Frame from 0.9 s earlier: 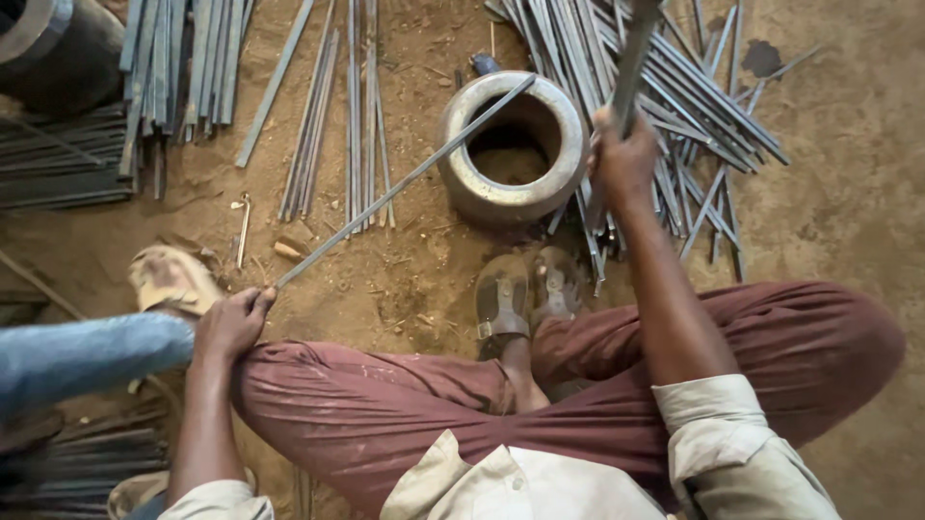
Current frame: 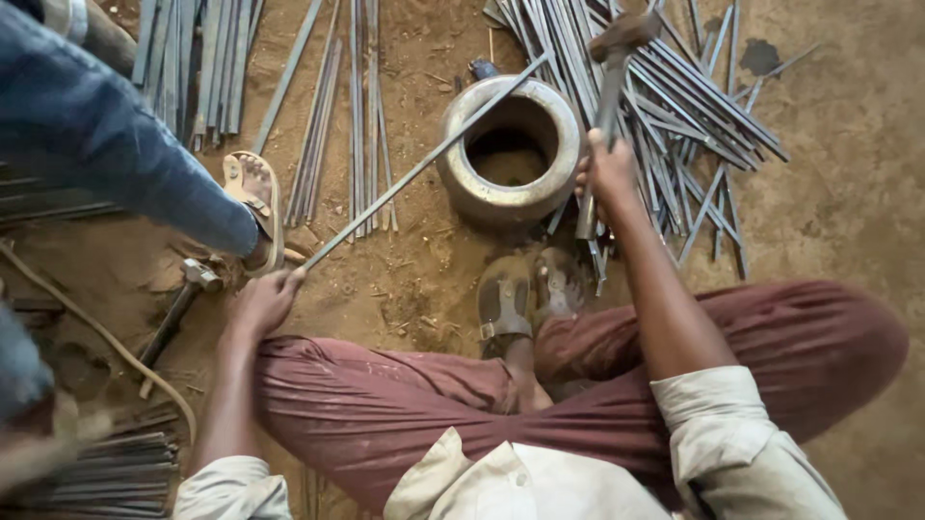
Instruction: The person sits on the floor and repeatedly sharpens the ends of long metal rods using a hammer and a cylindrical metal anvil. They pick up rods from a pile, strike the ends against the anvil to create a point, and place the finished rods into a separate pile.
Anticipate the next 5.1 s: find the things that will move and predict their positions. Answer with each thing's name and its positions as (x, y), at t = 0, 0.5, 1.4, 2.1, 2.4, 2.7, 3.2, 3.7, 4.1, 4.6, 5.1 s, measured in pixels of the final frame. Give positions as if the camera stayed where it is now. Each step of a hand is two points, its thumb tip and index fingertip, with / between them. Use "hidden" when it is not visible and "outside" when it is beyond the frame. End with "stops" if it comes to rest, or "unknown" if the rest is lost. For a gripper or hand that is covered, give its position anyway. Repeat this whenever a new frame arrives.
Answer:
hammer with rusty head: (606, 118) (578, 169) (576, 166) (575, 161) (571, 146) (625, 105) (547, 122) (621, 105) (636, 108) (534, 151) (576, 144)
long thin metal rod: (419, 169) (514, 163) (527, 164) (459, 150) (426, 167) (431, 180) (416, 174) (432, 165) (464, 154) (485, 130) (501, 171)
left hand: (296, 276)/(291, 281) (511, 284)/(519, 275) (527, 238)/(550, 234) (339, 261)/(336, 266) (294, 285)/(289, 286) (291, 290)/(287, 291) (287, 293)/(286, 294) (311, 284)/(305, 284) (372, 242)/(373, 253) (425, 201)/(420, 214) (481, 255)/(486, 257)
right hand: (592, 135)/(586, 153) (568, 185)/(565, 195) (559, 184)/(573, 184) (559, 179)/(573, 179) (556, 156)/(557, 173) (598, 117)/(601, 109) (536, 152)/(552, 164) (594, 124)/(593, 139) (622, 125)/(604, 126) (528, 182)/(539, 192) (561, 173)/(570, 191)

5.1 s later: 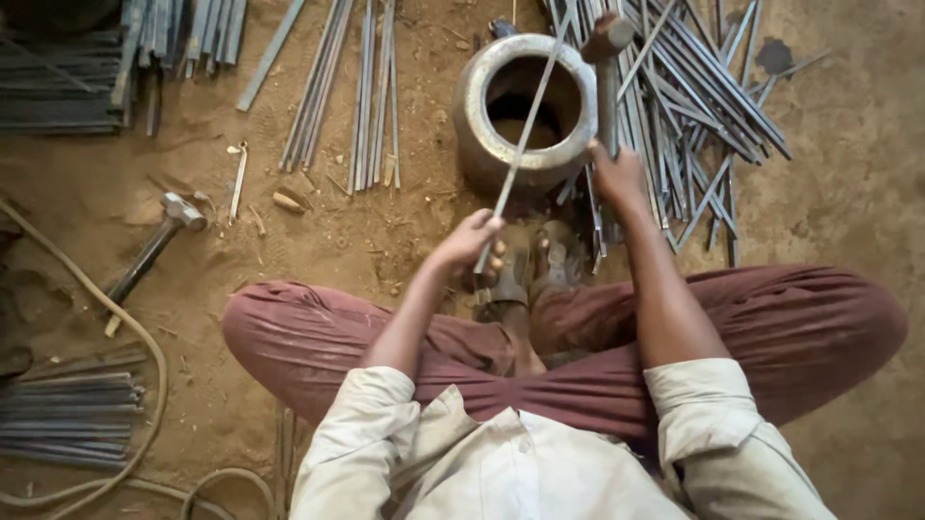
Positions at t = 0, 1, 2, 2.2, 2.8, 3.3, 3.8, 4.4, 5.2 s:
hammer with rusty head: (607, 110) (599, 132) (576, 148) (578, 154) (574, 165) (576, 172) (575, 177) (569, 171) (565, 169)
long thin metal rod: (526, 133) (557, 108) hidden hidden hidden hidden hidden hidden hidden
long thin metal rod: hidden hidden hidden hidden (394, 81) (393, 79) (406, 21) (432, 18) (519, 72)
left hand: (499, 217)/(502, 220) (544, 181)/(562, 185) (648, 168)/(646, 151) (488, 176)/(479, 162) (400, 196)/(387, 197) (407, 189)/(401, 197) (414, 129)/(416, 146) (459, 82)/(464, 110) (462, 221)/(448, 232)
right hand: (589, 139)/(595, 159) (580, 149)/(580, 170) (561, 171)/(564, 188) (559, 170)/(558, 190) (556, 182)/(555, 198) (554, 189)/(554, 206) (557, 185)/(558, 200) (552, 177)/(551, 199) (552, 175)/(547, 195)

